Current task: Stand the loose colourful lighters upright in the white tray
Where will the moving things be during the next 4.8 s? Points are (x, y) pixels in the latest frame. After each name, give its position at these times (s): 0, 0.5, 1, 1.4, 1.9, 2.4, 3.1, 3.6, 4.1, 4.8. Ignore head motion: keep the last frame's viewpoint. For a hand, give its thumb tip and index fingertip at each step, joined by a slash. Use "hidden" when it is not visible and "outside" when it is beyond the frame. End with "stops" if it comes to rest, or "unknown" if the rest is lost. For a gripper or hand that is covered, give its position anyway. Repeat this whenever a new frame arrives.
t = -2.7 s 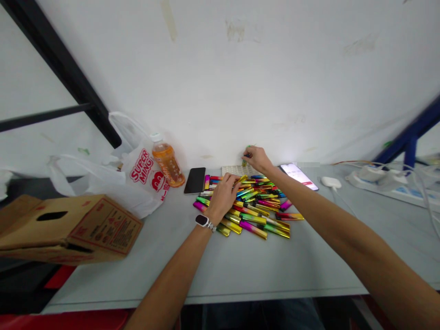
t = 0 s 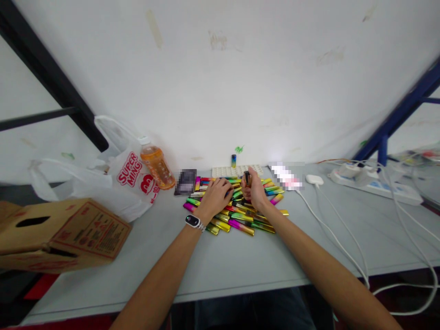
gold lighter: (247, 179) (246, 181) (241, 179) (245, 164) (233, 161) stops
red and gold lighter: hidden hidden hidden hidden hidden (221, 180) (223, 176) (240, 180) (247, 179) (248, 181)
left hand: (233, 190)/(233, 191) (233, 191)/(233, 191) (228, 189)/(229, 189) (223, 190)/(227, 187) (222, 191)/(225, 187) (227, 181)/(227, 177) (231, 176)/(225, 171) (230, 177)/(229, 173) (231, 188)/(231, 190) (231, 191)/(231, 189)
right hand: (248, 165)/(245, 183) (246, 169)/(244, 184) (241, 169)/(239, 174) (240, 163)/(240, 158) (230, 158)/(233, 159) (232, 159)/(231, 159) (233, 159)/(230, 162) (240, 167)/(240, 187) (249, 166)/(246, 184) (246, 171)/(246, 185)

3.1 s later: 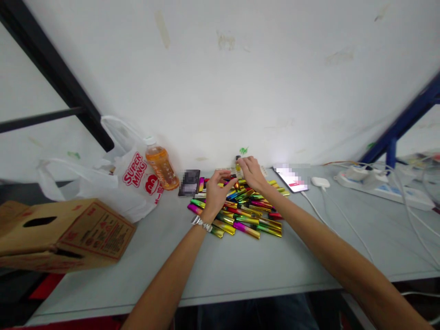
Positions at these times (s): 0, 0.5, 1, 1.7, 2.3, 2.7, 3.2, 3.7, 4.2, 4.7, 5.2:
red and gold lighter: (229, 178) (247, 182) (254, 181) (254, 183) (250, 179) (244, 164) (238, 164) stops
blue and gold lighter: hidden hidden hidden hidden (232, 194) (231, 191) (228, 187) (227, 181) (246, 178) (256, 181) (258, 182)
left hand: (237, 178)/(231, 173) (236, 179)/(235, 175) (236, 190)/(236, 192) (237, 193)/(236, 191) (232, 196)/(235, 191) (234, 194)/(235, 189) (235, 189)/(234, 187) (234, 182)/(232, 183) (239, 182)/(235, 172) (236, 190)/(237, 191) (235, 192)/(235, 191)
right hand: (239, 161)/(235, 164) (247, 169)/(247, 190) (255, 168)/(252, 186) (252, 173)/(252, 187) (248, 170)/(245, 173) (239, 163)/(240, 159) (235, 163)/(237, 164) (238, 162)/(239, 158) (237, 176)/(238, 187) (247, 178)/(250, 190) (248, 177)/(253, 192)

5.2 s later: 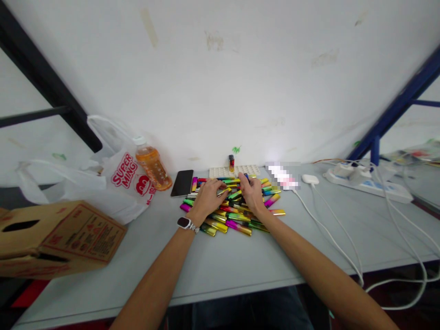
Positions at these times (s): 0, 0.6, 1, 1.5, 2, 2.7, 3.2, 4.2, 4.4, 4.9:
blue and gold lighter: (247, 180) (242, 176) (237, 168) (231, 166) stops
gold lighter: hidden hidden hidden (222, 192) (224, 187) (230, 175) (238, 176) (244, 177) stops
left hand: (227, 191)/(227, 190) (227, 193)/(226, 191) (226, 194)/(227, 191) (224, 194)/(226, 189) (224, 190)/(227, 187) (229, 182)/(225, 180) (223, 179)/(222, 181) (227, 186)/(228, 187) stops
right hand: (239, 175)/(244, 190) (235, 175)/(234, 177) (234, 169)/(236, 167) (232, 165)/(230, 164) (232, 167)/(230, 159) (230, 176)/(235, 182) (235, 174)/(239, 171) (238, 175)/(242, 189) stops

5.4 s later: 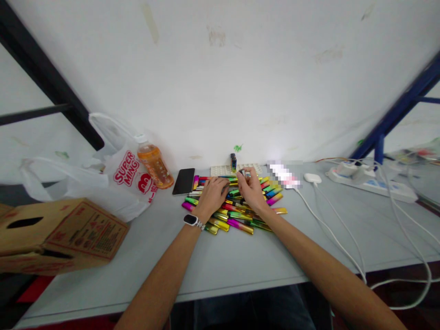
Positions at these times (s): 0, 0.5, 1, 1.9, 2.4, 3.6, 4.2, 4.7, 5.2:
gold lighter: (244, 172) (242, 168) (234, 168) stops
green and gold lighter: hidden hidden hidden (228, 179) (241, 181) (245, 181) (240, 178) (230, 160) (229, 159)
left hand: (228, 187)/(231, 185) (227, 189)/(230, 185) (226, 187)/(231, 183) (236, 180)/(234, 177) (228, 180)/(228, 182) (229, 188)/(229, 187) (226, 189)/(228, 186) stops

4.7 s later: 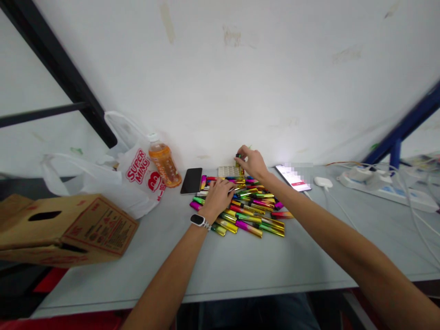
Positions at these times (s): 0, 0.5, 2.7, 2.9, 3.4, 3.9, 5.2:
gold lighter: hidden hidden hidden (255, 182) (255, 184) (251, 182) (237, 161)

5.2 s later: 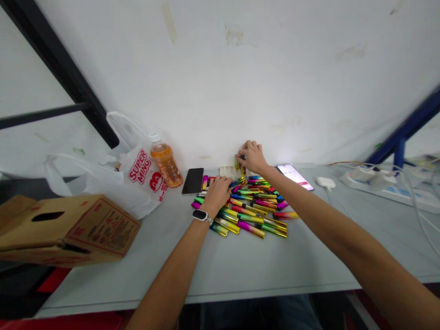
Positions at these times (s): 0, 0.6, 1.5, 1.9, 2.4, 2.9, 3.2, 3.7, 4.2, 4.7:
blue and gold lighter: (234, 184) (235, 179) (256, 182) (256, 182) (256, 183) (254, 182) (250, 181) (240, 162) stops
left hand: (231, 187)/(234, 184) (234, 181)/(237, 172) (240, 183)/(239, 187) (239, 188)/(242, 186) (239, 190)/(242, 187) (238, 190)/(242, 187) (238, 191)/(240, 191) (237, 190)/(236, 189) (236, 189)/(232, 188) (236, 188)/(232, 186)
right hand: (238, 158)/(238, 158) (239, 165)/(238, 159) (256, 171)/(254, 189) (257, 169)/(253, 190) (255, 172)/(254, 190) (254, 170)/(245, 183) (249, 174)/(246, 178) (238, 160)/(238, 157) stops

